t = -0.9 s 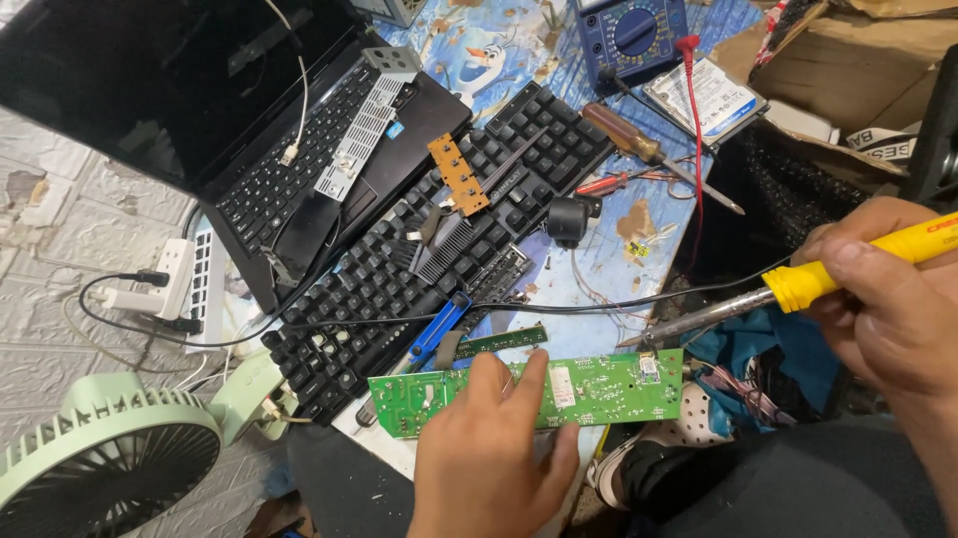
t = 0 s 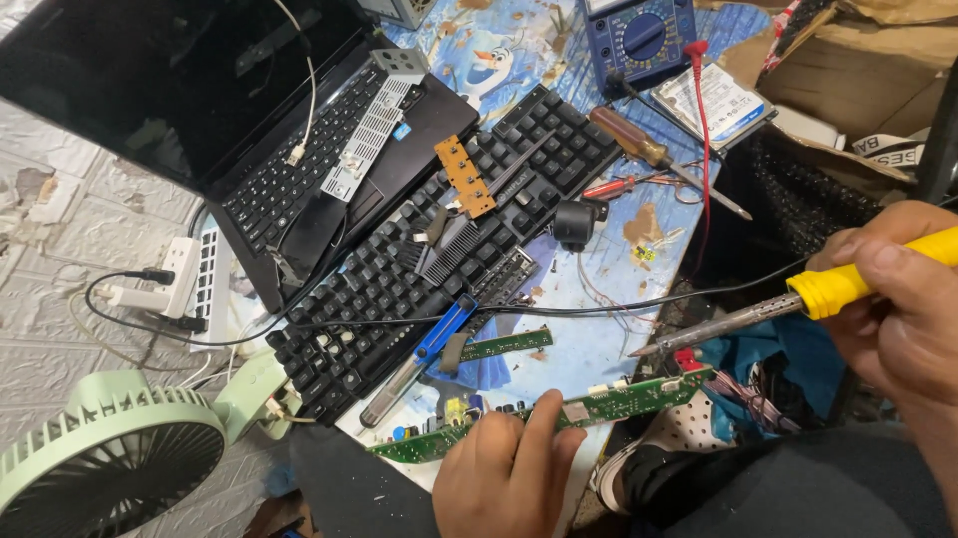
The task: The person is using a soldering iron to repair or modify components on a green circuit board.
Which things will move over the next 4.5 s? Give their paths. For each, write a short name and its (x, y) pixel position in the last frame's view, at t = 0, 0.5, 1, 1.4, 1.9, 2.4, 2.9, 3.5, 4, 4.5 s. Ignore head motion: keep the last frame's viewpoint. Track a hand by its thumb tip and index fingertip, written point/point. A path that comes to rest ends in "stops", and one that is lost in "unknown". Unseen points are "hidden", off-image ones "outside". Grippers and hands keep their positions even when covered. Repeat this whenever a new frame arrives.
large green circuit board: (539, 418) (538, 408) (527, 402) stops
yellow-handled soldering iron: (811, 296) (809, 295) (808, 295) (807, 292) (797, 301) (780, 297) (769, 298) stops
left hand: (579, 442)/(557, 400) (580, 424)/(551, 379) (561, 434)/(541, 362) (523, 478)/(535, 417) (527, 428)/(568, 403) (572, 392)/(570, 384) (571, 375)/(575, 374) stops
right hand: (860, 252)/(840, 264) (852, 252)/(839, 264) (854, 254)/(842, 269) (852, 249)/(846, 266) (834, 265)/(826, 273) (800, 266)/(796, 274) (779, 268)/(779, 279) stops

